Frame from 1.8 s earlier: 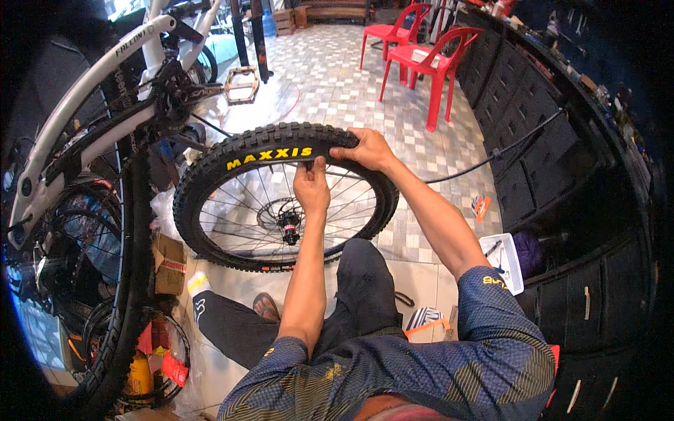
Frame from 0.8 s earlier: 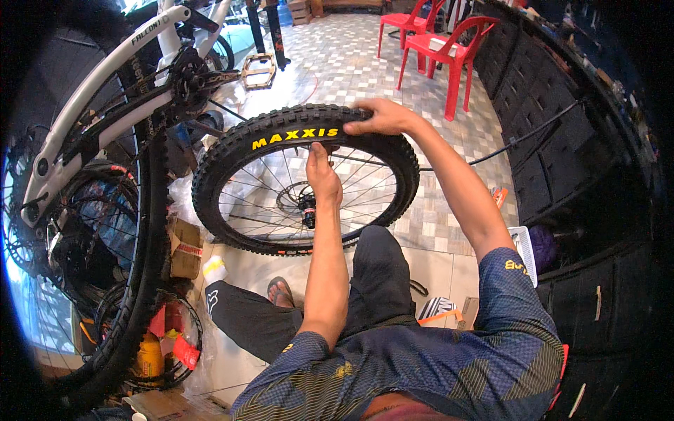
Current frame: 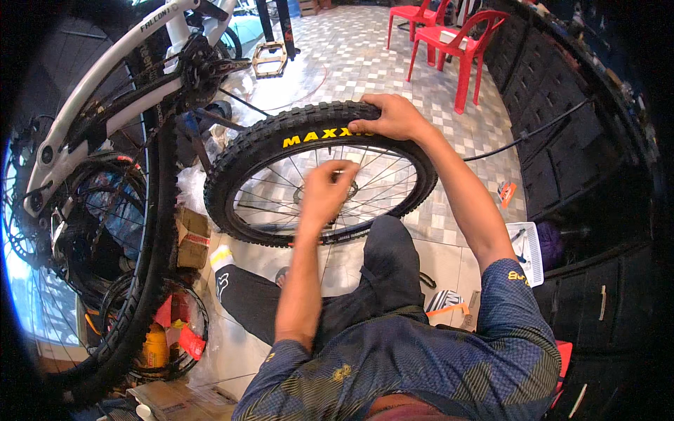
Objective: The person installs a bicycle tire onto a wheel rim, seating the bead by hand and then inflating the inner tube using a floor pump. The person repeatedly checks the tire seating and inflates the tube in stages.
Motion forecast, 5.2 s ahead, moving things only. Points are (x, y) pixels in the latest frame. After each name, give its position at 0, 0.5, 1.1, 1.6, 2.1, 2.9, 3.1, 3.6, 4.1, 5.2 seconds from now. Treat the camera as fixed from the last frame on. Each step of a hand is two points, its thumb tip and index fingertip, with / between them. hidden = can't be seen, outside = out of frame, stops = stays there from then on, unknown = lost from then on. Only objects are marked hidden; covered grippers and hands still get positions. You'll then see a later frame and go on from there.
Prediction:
bicycle wheel with black Maxxis tire: (321, 181) (322, 178) (323, 170) (329, 167) (330, 157) (331, 153) (331, 153) (337, 156) (336, 160) (329, 156)
left hand: (356, 165)/(345, 158) (294, 153)/(281, 108) (296, 127)/(289, 102) (270, 112)/(261, 133) (299, 100)/(282, 98) (302, 106)/(279, 97) (302, 114)/(275, 103) (300, 129)/(273, 115) (316, 140)/(317, 83) (290, 72)/(283, 90)
right hand: (351, 129)/(365, 114) (338, 143)/(332, 96) (335, 125)/(334, 95) (355, 118)/(353, 76) (413, 285)/(424, 271) (351, 112)/(353, 112) (349, 113)/(346, 117) (350, 115)/(350, 119) (351, 129)/(342, 87) (356, 112)/(346, 79)

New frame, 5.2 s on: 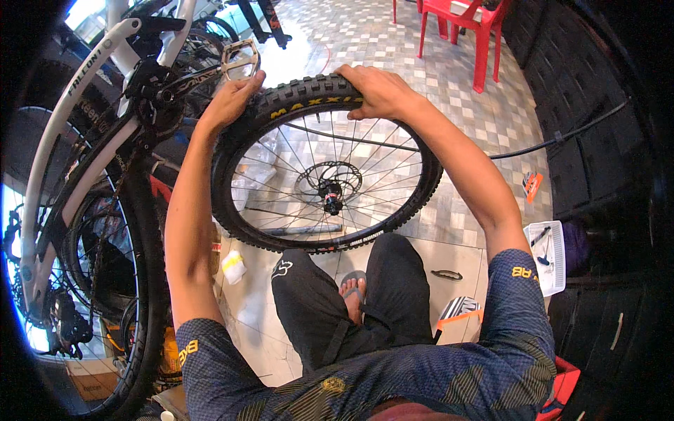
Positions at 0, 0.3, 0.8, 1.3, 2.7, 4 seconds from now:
bicycle wheel with black Maxxis tire: (327, 172) (327, 167) (314, 164) (367, 160) (384, 202) (410, 215)
left hand: (269, 77)/(269, 96) (275, 76)/(266, 96) (295, 121)/(281, 135) (340, 191)/(310, 182) (381, 166)/(361, 142) (371, 249)/(346, 235)
right hand: (357, 114)/(341, 74) (355, 105)/(352, 72) (376, 141)/(377, 91) (464, 358)/(493, 330) unknown

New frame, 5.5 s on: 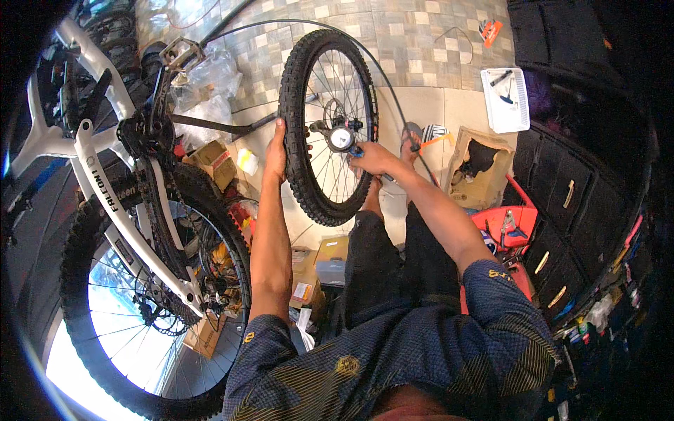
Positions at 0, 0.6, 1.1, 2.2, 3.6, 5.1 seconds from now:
left hand: (276, 119)/(304, 129) (282, 116)/(305, 132) (248, 121)/(261, 130) (269, 133)/(287, 137) (297, 128)/(310, 133) (308, 126)/(315, 130)
right hand: (349, 163)/(355, 153) (353, 162)/(357, 152) (361, 159)/(366, 147) (362, 167)/(364, 153) (353, 174)/(356, 169) (353, 169)/(363, 164)

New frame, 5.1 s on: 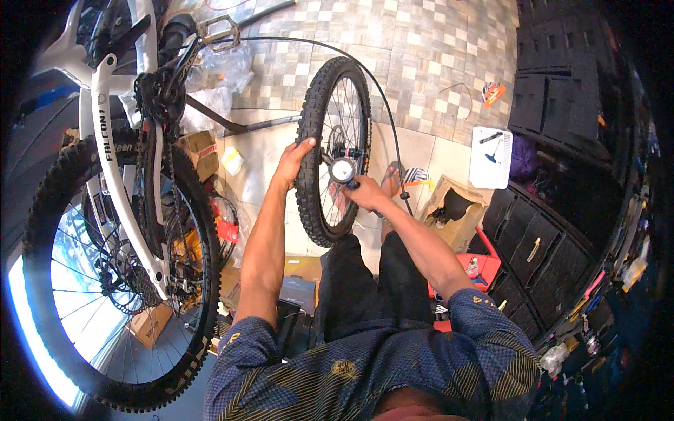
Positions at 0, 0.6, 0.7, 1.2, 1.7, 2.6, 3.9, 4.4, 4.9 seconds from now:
blue tire inflator with gauge and hose: (347, 176) (357, 177) (357, 176) (360, 177) (364, 177) (363, 178) stops
left hand: (313, 140)/(317, 146) (326, 140)/(328, 146) (327, 138)/(329, 146) (328, 138)/(329, 150) (333, 138)/(334, 149) (326, 145)/(327, 151) (306, 147)/(316, 151) stops
right hand: (342, 191)/(351, 189) (351, 190)/(360, 187) (351, 190)/(361, 186) (352, 190)/(362, 186) (358, 189)/(368, 186) (359, 191)/(365, 179) (361, 192)/(358, 186) stops

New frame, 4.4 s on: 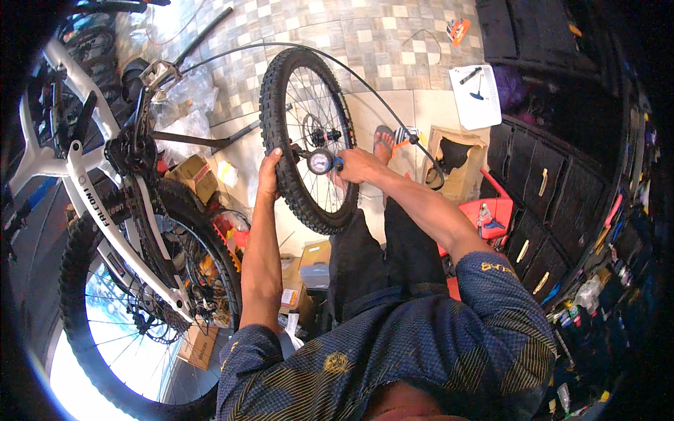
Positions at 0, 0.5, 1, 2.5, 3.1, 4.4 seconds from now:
bicycle wheel with black Maxxis tire: (310, 140) (309, 140) (310, 141) (347, 130) (333, 173) (331, 189)
blue tire inflator with gauge and hose: (327, 162) (329, 163) (330, 164) (611, 179) (594, 178) (602, 186)
left hand: (277, 148)/(290, 146) (278, 148)/(292, 147) (281, 148)/(295, 148) (325, 159)/(308, 135) (331, 225)/(320, 206) (346, 254)/(342, 241)
right hand: (347, 172)/(343, 164) (345, 173)/(343, 165) (342, 173)/(346, 164) (612, 163)/(605, 176) (549, 140)/(549, 140) (379, 252)/(369, 229)

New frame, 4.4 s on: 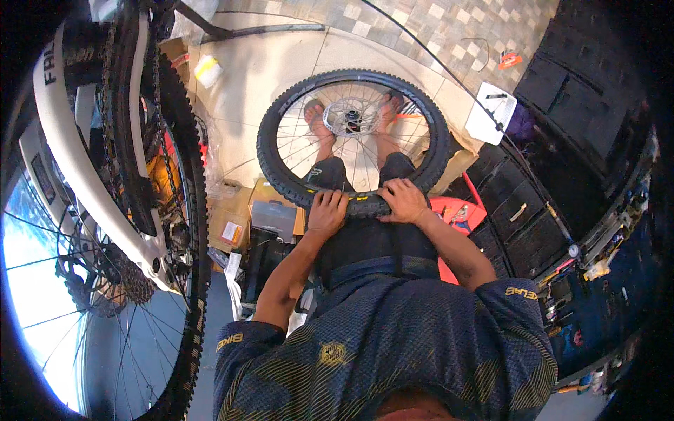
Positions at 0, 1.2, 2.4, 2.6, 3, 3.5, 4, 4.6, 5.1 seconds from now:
bicycle wheel with black Maxxis tire: (353, 135) (351, 126) (367, 136) (365, 141) (360, 129) (359, 136) (344, 122) (387, 136) (381, 138)
left hand: (342, 210)/(345, 194) (304, 178)/(307, 154) (361, 184)/(347, 174) (366, 184)/(356, 181) (362, 168)/(354, 173) (356, 173)/(348, 175) (299, 109)/(286, 123) (325, 147)/(324, 141) (368, 168)/(361, 169)
right hand: (381, 219)/(379, 192) (421, 157)/(418, 136) (373, 194)/(390, 172) (369, 177)/(379, 175) (368, 167)/(376, 169) (361, 174)/(369, 174) (407, 142)/(404, 117) (366, 179)/(381, 154) (378, 170)/(387, 165)

